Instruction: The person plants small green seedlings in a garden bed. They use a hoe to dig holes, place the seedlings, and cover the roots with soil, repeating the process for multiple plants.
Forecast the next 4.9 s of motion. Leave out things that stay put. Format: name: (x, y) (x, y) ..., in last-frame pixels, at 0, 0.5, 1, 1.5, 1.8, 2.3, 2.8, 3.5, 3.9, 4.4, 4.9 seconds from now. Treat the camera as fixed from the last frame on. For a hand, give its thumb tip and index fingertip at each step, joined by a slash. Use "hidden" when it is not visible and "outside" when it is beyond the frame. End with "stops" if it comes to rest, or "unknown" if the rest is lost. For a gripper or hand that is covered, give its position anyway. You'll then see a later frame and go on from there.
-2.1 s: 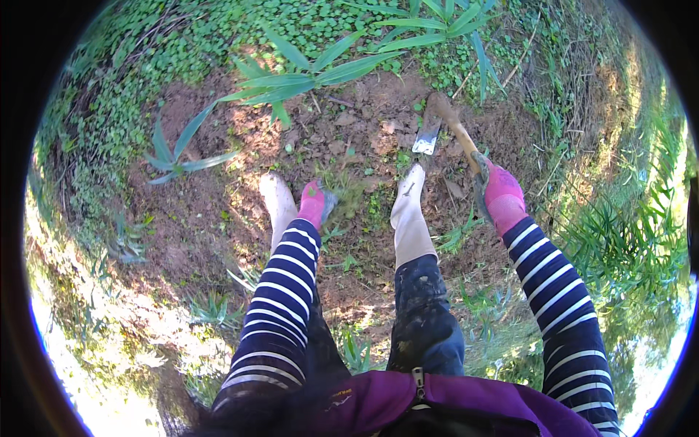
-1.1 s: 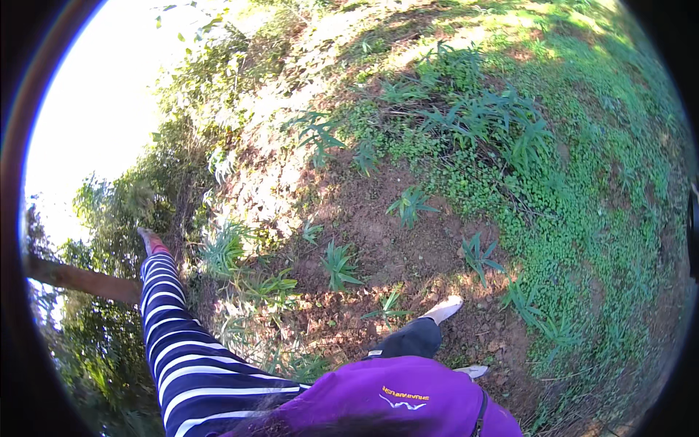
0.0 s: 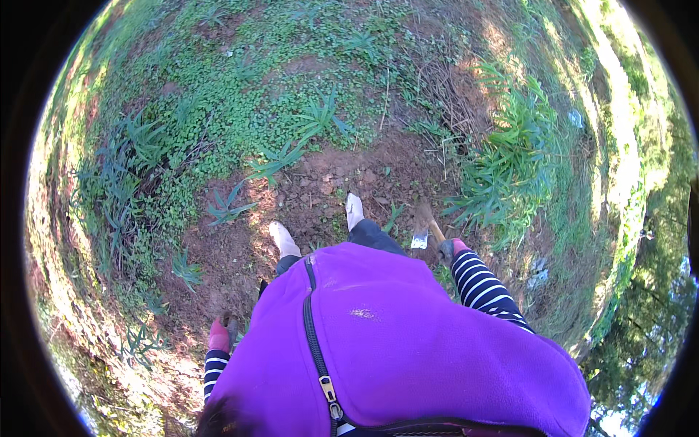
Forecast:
small hoe with wooden handle: (431, 224) (431, 207) (436, 181) (417, 129) (390, 131) (383, 111) (384, 126) (355, 103) (370, 108) (377, 132) (361, 123)
left hand: (230, 318)/(227, 310) (245, 319)/(239, 310) (248, 290)/(246, 282) (281, 184)/(279, 177) (320, 137)/(316, 125) (331, 114)/(333, 106) (336, 126)/(339, 117) (334, 124)/(334, 116) (331, 123)/(332, 115) (331, 124)/(332, 117) (335, 147)/(337, 139)
right hand: (433, 245)/(434, 246) (437, 234)/(438, 234) (441, 204)/(444, 208) (424, 149)/(425, 153) (405, 156)/(409, 159) (397, 124)/(400, 121) (396, 135)/(399, 133) (372, 118)/(372, 118) (387, 117)/(388, 114) (396, 134)/(393, 130) (378, 133)/(377, 126)

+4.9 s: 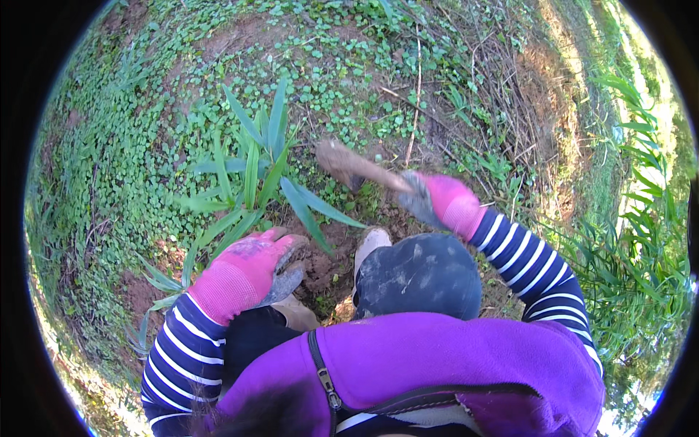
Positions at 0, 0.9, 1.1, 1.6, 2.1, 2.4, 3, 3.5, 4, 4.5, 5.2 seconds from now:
small hoe with wooden handle: (366, 169) (360, 174) (358, 152) (353, 151) (355, 138) (366, 195) (383, 139) (360, 167) (377, 125) (424, 92) (440, 111)
left hand: (299, 272)/(303, 240) (274, 185)/(250, 140) (270, 192)/(246, 149) (262, 192)/(237, 156) (263, 196)/(237, 157) (260, 205)/(241, 164) (272, 268)/(277, 238) (272, 262)/(271, 231) (266, 255)/(269, 223) (273, 254)/(276, 223) (267, 250)/(268, 222)
right hand: (406, 198)/(402, 179) (381, 188)/(380, 181) (401, 193)/(401, 181) (390, 185)/(383, 186) (381, 191)/(379, 187) (397, 211)/(387, 202) (401, 166)/(387, 163) (397, 192)/(399, 185) (398, 158)/(399, 153) (437, 145)/(431, 137) (453, 146)/(441, 147)

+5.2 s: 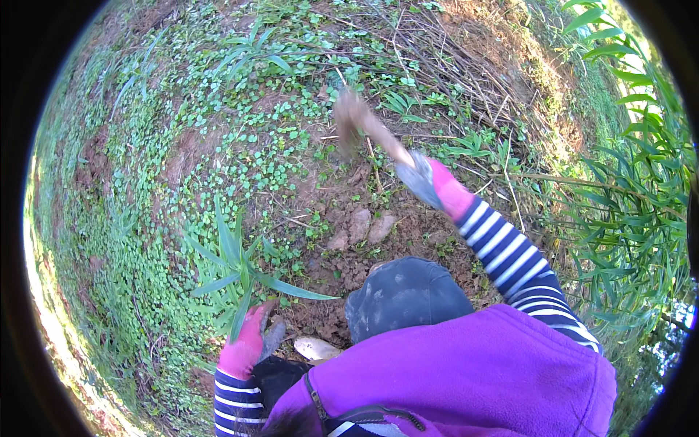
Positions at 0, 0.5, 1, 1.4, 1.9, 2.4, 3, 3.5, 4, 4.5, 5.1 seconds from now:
small hoe with wooden handle: (378, 132) (390, 85) (371, 114) (407, 187) (471, 143) (467, 150) (476, 188) (479, 132) (510, 117) (514, 133) (522, 138)
right hand: (407, 159)/(398, 166) (402, 122)/(392, 124) (389, 141)/(386, 151) (429, 215)/(430, 218) (471, 159)/(471, 167) (467, 175)/(466, 184) (480, 209)/(484, 215) (468, 144)/(470, 152) (499, 125)/(495, 134) (504, 148)/(503, 157) (509, 150)/(509, 155)

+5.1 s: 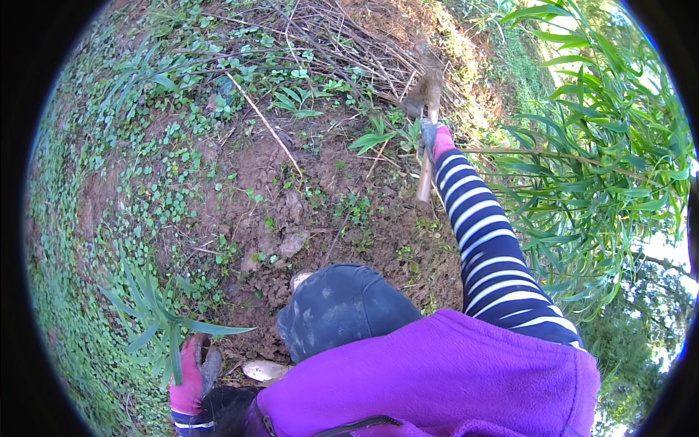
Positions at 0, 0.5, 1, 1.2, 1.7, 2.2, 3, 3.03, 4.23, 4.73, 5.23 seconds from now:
small hoe with wooden handle: (433, 113) (442, 142) (307, 230) (310, 252) stops
bunch of weeds and dry twigs: hidden hidden hidden hidden (399, 125) (383, 153) (423, 155) (422, 155) (360, 189) (376, 176) (351, 196)
left hand: (213, 353)/(203, 333) (214, 349)/(207, 331) (212, 348)/(206, 330) (209, 350)/(202, 333) (205, 350)/(200, 336) (204, 359)/(197, 344) (204, 362)/(198, 348) (204, 362)/(197, 347) (207, 361)/(196, 341) (210, 362)/(199, 340) (222, 361)/(209, 339)
right hand: (420, 127)/(421, 132) (432, 158)/(431, 169) (343, 241)/(345, 232) (343, 223)/(338, 221) (404, 132)/(410, 123) (394, 165)/(392, 162) (424, 171)/(429, 160) (424, 172)/(429, 160) (354, 212)/(368, 182) (374, 177)/(365, 177) (351, 212)/(350, 207)

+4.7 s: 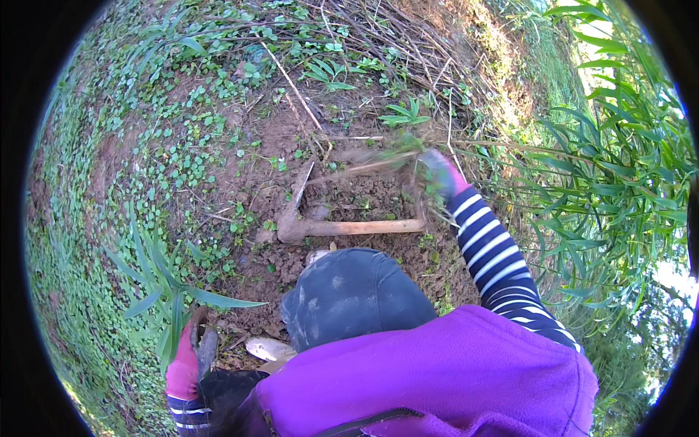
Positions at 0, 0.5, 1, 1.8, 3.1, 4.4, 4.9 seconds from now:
small hoe with wooden handle: (333, 228) (333, 228) (333, 228) (333, 228) (333, 228) (410, 121) (410, 113)
bunch of weeds and dry twigs: (407, 156) (378, 176) (306, 171) (230, 188) outside hidden hidden
left hand: (212, 334)/(203, 311) (224, 335)/(214, 310) (241, 330)/(233, 304) (239, 332)/(225, 306) (228, 337)/(218, 310) stops
right hand: (405, 157)/(395, 156) (377, 192)/(376, 187) (319, 169)/(307, 157) (242, 183)/(242, 178) (445, 25)/outside (405, 146)/(406, 150) (402, 126)/(399, 135)

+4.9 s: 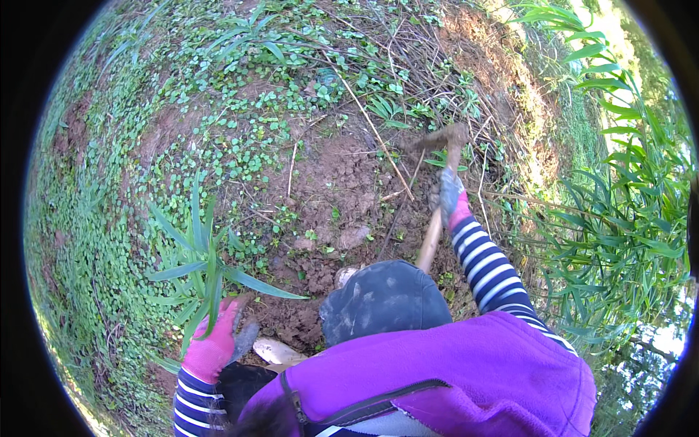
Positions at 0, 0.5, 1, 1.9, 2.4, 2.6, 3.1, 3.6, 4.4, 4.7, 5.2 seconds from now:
small hoe with wooden handle: (452, 161) (419, 113) (399, 104) (367, 103) (410, 75) (468, 59) (453, 66) (503, 102) (488, 107) (495, 84) (469, 119)
long pale dry stick: (371, 127) (371, 127) (371, 127) (371, 127) (385, 119) (408, 115) (410, 95) (410, 95) hidden hidden hidden
left hand: (254, 327)/(247, 297) (252, 318)/(246, 295) (249, 328)/(238, 303) (249, 325)/(239, 299) (239, 342)/(230, 313) (237, 341)/(227, 311) (242, 335)/(232, 308) (240, 338)/(232, 309) (239, 335)/(228, 308) (238, 329)/(226, 303) (241, 326)/(231, 301)
right hand: (443, 171)/(438, 179) (420, 137)/(415, 139) (393, 107)/(387, 117) (398, 123)/(404, 119) (448, 89)/(448, 88) (488, 85)/(493, 83) (451, 98)/(451, 104) (491, 123)/(495, 129) (476, 114)/(480, 123) (488, 109)/(495, 115) (461, 128)/(462, 137)

